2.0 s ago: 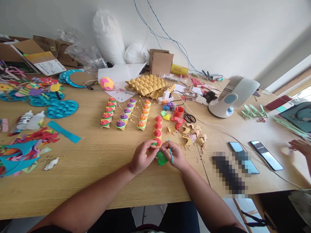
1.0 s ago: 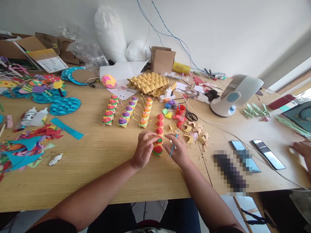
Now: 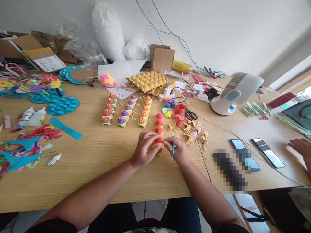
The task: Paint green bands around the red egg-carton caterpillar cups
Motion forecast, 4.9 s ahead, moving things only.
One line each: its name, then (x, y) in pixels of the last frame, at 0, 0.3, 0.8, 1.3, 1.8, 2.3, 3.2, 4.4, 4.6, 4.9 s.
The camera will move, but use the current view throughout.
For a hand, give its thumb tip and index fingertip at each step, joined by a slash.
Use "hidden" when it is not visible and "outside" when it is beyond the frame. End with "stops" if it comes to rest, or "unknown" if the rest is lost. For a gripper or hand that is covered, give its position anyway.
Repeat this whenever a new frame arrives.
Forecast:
left hand: (159, 145)/(162, 136) (160, 146)/(160, 143) (159, 145)/(161, 140) (160, 146)/(162, 143) (159, 144)/(160, 144) (159, 145)/(162, 140) (160, 146)/(161, 143) (161, 146)/(162, 142) (160, 146)/(162, 144) (160, 145)/(161, 139)
right hand: (162, 142)/(162, 143) (161, 145)/(162, 147) (161, 145)/(160, 149) (162, 144)/(161, 152) (166, 140)/(164, 150) (161, 143)/(162, 150) (162, 144)/(161, 151) (160, 146)/(162, 151) (162, 145)/(161, 150) (161, 144)/(160, 146)

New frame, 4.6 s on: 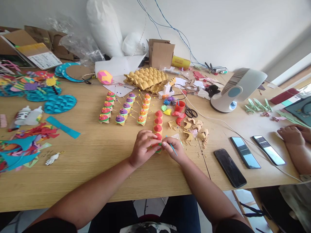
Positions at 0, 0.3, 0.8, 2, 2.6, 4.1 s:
thin blue sculpting tool: (173, 149) (172, 148) (176, 148) (176, 142) (177, 143) (173, 149)
small green clay strip: (160, 144) (158, 143) (162, 141) (163, 136) hidden (160, 145)
right hand: (161, 143)/(160, 149) (160, 142)/(160, 144) (165, 137)/(162, 144) (165, 137)/(164, 132) (167, 135)/(164, 140) (159, 144)/(162, 149)

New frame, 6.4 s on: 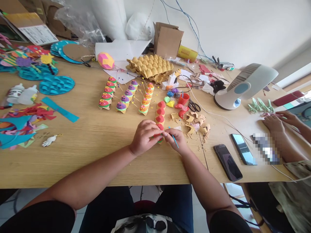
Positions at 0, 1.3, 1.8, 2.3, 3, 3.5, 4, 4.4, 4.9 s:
thin blue sculpting tool: (175, 140) (173, 137) (171, 135) (172, 135) (173, 139) (178, 137) (178, 139) (176, 142) (176, 138)
small green clay strip: (163, 134) (160, 130) (162, 127) (161, 130) (162, 132) (163, 128) (163, 131) (164, 135) (160, 131)
left hand: (162, 134)/(164, 132) (159, 130)/(163, 127) (154, 125)/(158, 119) (162, 132)/(162, 126) (162, 134)/(163, 130) (159, 130)/(160, 123) (161, 134)/(163, 127) (162, 137)/(165, 131) (160, 131)/(162, 128)
right hand: (162, 133)/(164, 140) (162, 131)/(163, 132) (162, 129)/(163, 128) (161, 132)/(162, 130) (160, 136)/(161, 133) (166, 130)/(163, 131) (165, 131)/(163, 135) (163, 132)/(163, 140) (162, 134)/(162, 131)

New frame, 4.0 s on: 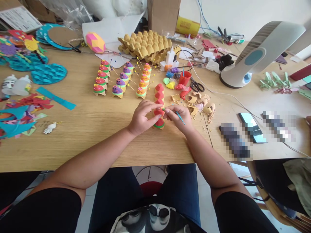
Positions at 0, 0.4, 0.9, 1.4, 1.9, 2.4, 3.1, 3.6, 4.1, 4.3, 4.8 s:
left hand: (161, 114)/(163, 106) (163, 117)/(165, 111) (159, 111)/(162, 108) (161, 112)/(161, 111) (160, 112)/(158, 114) (160, 112)/(155, 119) (158, 110)/(156, 114) (157, 109)/(155, 111) (156, 109)/(155, 116) (158, 109)/(156, 113) (159, 110)/(158, 108)
right hand: (164, 109)/(163, 115) (163, 110)/(165, 122) (161, 113)/(163, 112) (162, 113)/(162, 110) (162, 111)/(163, 117) (162, 112)/(163, 116) (165, 108)/(166, 117) (162, 111)/(165, 112) (165, 108)/(165, 117) (165, 108)/(165, 114) (164, 110)/(164, 105)

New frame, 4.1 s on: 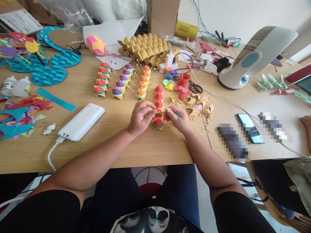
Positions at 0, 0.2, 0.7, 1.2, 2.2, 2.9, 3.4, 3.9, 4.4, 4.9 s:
left hand: (156, 110)/(154, 117) (158, 110)/(156, 114) (158, 111)/(158, 109) (159, 111)/(159, 109) (162, 114)/(162, 112) (160, 113)/(160, 112) (160, 113)/(161, 112) (161, 115)/(162, 112) (159, 111)/(159, 110) (160, 114)/(161, 111)
right hand: (165, 109)/(165, 118) (164, 109)/(164, 115) (163, 112)/(164, 106) (162, 112)/(163, 113) (161, 113)/(162, 112) (161, 112)/(163, 114) (160, 113)/(161, 114) (160, 113)/(162, 115) (162, 112)/(162, 111) (160, 115)/(163, 114)

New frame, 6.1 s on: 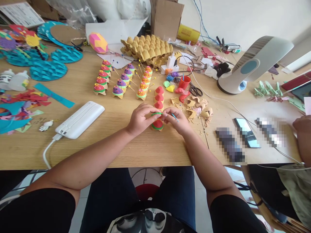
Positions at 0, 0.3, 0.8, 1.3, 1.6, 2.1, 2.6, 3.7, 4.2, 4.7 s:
right hand: (162, 114)/(162, 117) (161, 114)/(161, 119) (161, 114)/(162, 116) (163, 113)/(164, 115) (163, 113)/(164, 115) (162, 112)/(163, 119) (163, 111)/(163, 119) (161, 114)/(162, 115) (161, 113)/(163, 114) (164, 111)/(166, 110)

